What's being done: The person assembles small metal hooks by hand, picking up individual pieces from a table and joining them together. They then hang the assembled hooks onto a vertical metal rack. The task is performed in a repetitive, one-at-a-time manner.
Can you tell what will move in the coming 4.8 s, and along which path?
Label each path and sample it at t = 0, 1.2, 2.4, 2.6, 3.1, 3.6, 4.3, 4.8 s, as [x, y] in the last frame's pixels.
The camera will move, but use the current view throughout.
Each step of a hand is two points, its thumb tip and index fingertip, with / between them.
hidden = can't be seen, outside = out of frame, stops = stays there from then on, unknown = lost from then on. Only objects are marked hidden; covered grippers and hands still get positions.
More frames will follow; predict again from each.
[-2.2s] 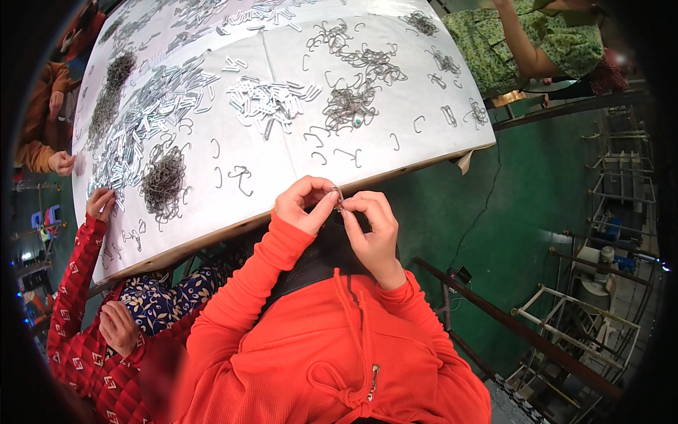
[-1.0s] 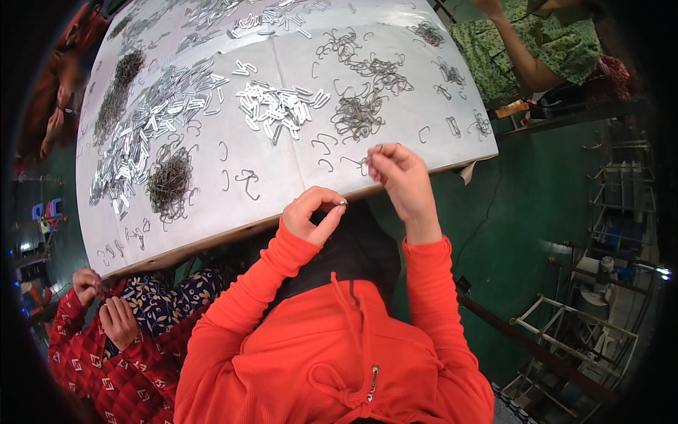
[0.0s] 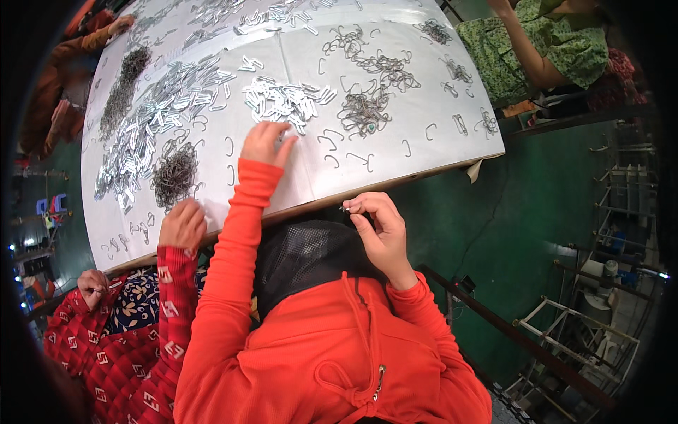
chain of metal hooks and clips: [345, 209] [345, 199] [351, 204] [350, 201] [352, 197] [348, 205] [347, 198] [347, 197]
curved wire hook: hidden hidden [370, 113] [375, 122] [364, 187] hidden hidden hidden
left hand: [295, 142]/[292, 133] [342, 204]/[344, 198] [344, 208]/[349, 202] [342, 206]/[348, 199] [346, 202]/[347, 194] [288, 136]/[283, 125] [338, 187]/[341, 169] [341, 200]/[344, 188]
right hand: [355, 215]/[355, 212] [370, 155]/[370, 146] [375, 116]/[377, 112] [379, 122]/[377, 118] [365, 195]/[367, 191] [353, 210]/[358, 207] [350, 205]/[356, 201] [350, 206]/[355, 200]

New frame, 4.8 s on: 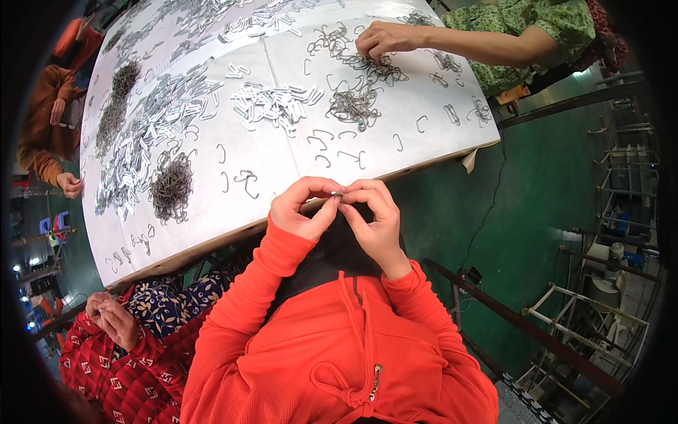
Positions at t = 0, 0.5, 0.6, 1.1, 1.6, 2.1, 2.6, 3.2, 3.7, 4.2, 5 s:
curved wire hook: hidden hidden hidden [366, 152] [354, 192] hidden hidden hidden hidden hidden hidden
flat silver metal clip: hidden hidden hidden hidden hidden hidden [293, 153] [341, 175] [338, 184] hidden hidden
curved wire hook: hidden hidden hidden hidden hidden hidden hidden hidden hidden [356, 112] [374, 140]
left hand: [334, 199]/[335, 187] [340, 208]/[343, 201] [339, 208]/[342, 200] [338, 204]/[341, 195] [342, 206]/[341, 194] [265, 119]/[268, 111] [285, 159]/[283, 154] [338, 180]/[338, 172] [336, 191]/[336, 183] [340, 206]/[341, 201] [340, 204]/[340, 201]
right hand: [344, 205]/[348, 198] [346, 120]/[350, 115] [344, 122]/[348, 119] [373, 155]/[370, 147] [359, 197]/[362, 192] [358, 207]/[362, 201] [362, 199]/[366, 193] [351, 197]/[356, 192] [350, 197]/[355, 192] [363, 114]/[363, 107] [380, 139]/[379, 135]

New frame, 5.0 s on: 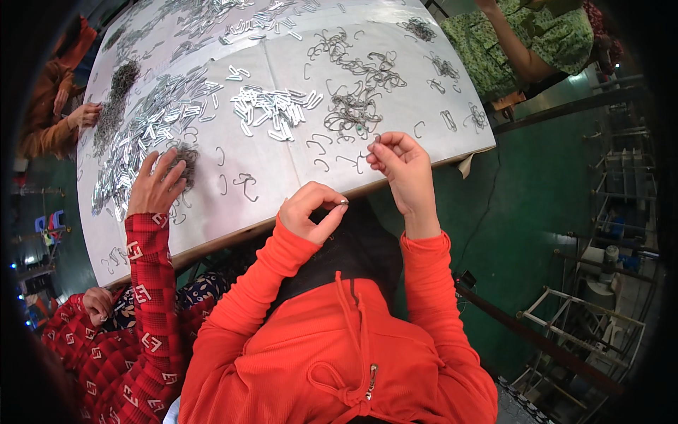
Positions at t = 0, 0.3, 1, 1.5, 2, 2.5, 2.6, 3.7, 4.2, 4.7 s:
chain of metal hooks and clips: [344, 202] [346, 202] [351, 204] [420, 209] [597, 315] [555, 375] [551, 382] [558, 401] [540, 409] hidden
curved wire hook: [373, 145] [360, 200] [361, 198] hidden hidden hidden hidden hidden hidden hidden
left hand: [338, 208]/[338, 205] [341, 206]/[340, 201] [343, 211]/[344, 204] [323, 198]/[327, 194] [320, 184]/[322, 182] unknown
right hand: [378, 144]/[378, 140] [367, 198]/[364, 194] [364, 200]/[364, 197] [459, 241]/[473, 236] [611, 341]/[618, 339] [587, 396]/[589, 392] [584, 403]/[585, 400] unknown

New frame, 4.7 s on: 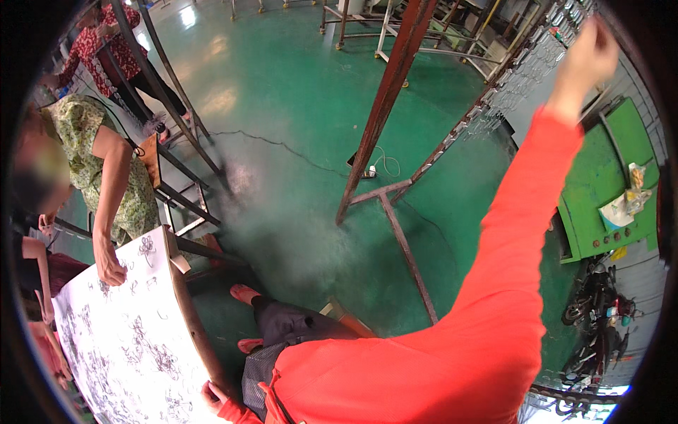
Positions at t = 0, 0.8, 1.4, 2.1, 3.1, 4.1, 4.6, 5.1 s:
short chain of metal hooks and clips: hidden [428, 159] [446, 166] [225, 318] [221, 367] [221, 375] stops
flat silver metal clip: hidden hidden hidden hidden [194, 396] [215, 380] [215, 380] hidden
left hand: [207, 378]/[205, 376] [209, 380]/[207, 378] [208, 378]/[207, 377] [220, 332]/[202, 324] [199, 400]/[196, 398] [206, 383]/[207, 380] [207, 383]/[207, 379] [219, 382]/[216, 378]

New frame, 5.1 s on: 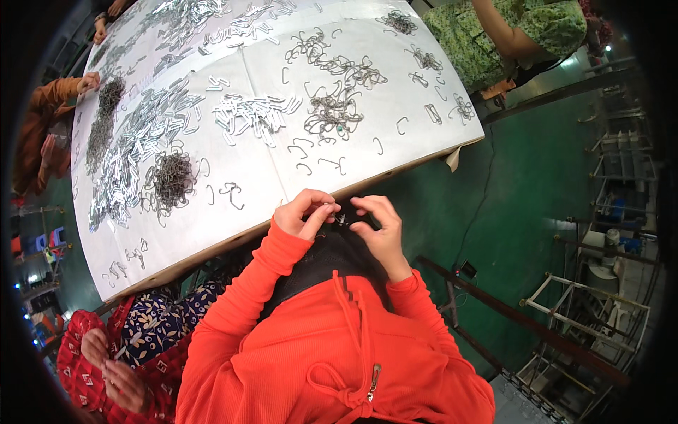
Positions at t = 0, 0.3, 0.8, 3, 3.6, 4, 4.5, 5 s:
short chain of metal hooks and clips: [340, 217] [331, 205] [338, 205] [336, 215] [329, 214] [330, 209] [333, 206] [336, 202]
flat silver metal clip: hidden hidden hidden [230, 140] [328, 199] [326, 197] hidden hidden
curved wire hook: hidden hidden hidden hidden hidden hidden [351, 118] [372, 139]
left hand: [326, 206]/[329, 201] [330, 209]/[330, 199] [332, 211]/[334, 202] [227, 142]/[229, 136] [322, 195]/[324, 189] [324, 202]/[324, 194] [330, 211]/[330, 204] [329, 211]/[333, 200]
right hand: [352, 215]/[356, 201] [352, 134]/[357, 128] [342, 127]/[348, 127] [344, 218]/[346, 211] [330, 219]/[335, 214] [333, 216]/[339, 210] [356, 122]/[357, 117] [376, 142]/[373, 140]

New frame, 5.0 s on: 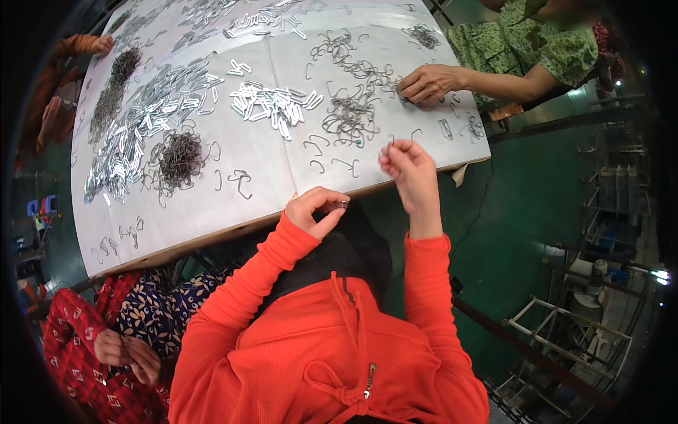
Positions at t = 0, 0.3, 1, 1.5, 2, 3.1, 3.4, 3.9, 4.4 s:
curved wire hook: [388, 146] [356, 197] hidden hidden hidden hidden hidden hidden hidden
curved wire hook: hidden hidden hidden hidden hidden [366, 150] [349, 200] stops
left hand: [338, 211]/[343, 201] [339, 208]/[341, 194] [285, 130]/[278, 121] [330, 188]/[333, 182] [326, 196]/[329, 189] [333, 212]/[337, 205] [336, 211]/[337, 203] stops
right hand: [392, 150]/[389, 147] [359, 203]/[358, 200] [345, 216]/[349, 211] [339, 213]/[344, 207] [340, 213]/[345, 207] [369, 152]/[369, 148] [356, 199]/[354, 194] [352, 207]/[350, 208] [351, 208]/[353, 203]

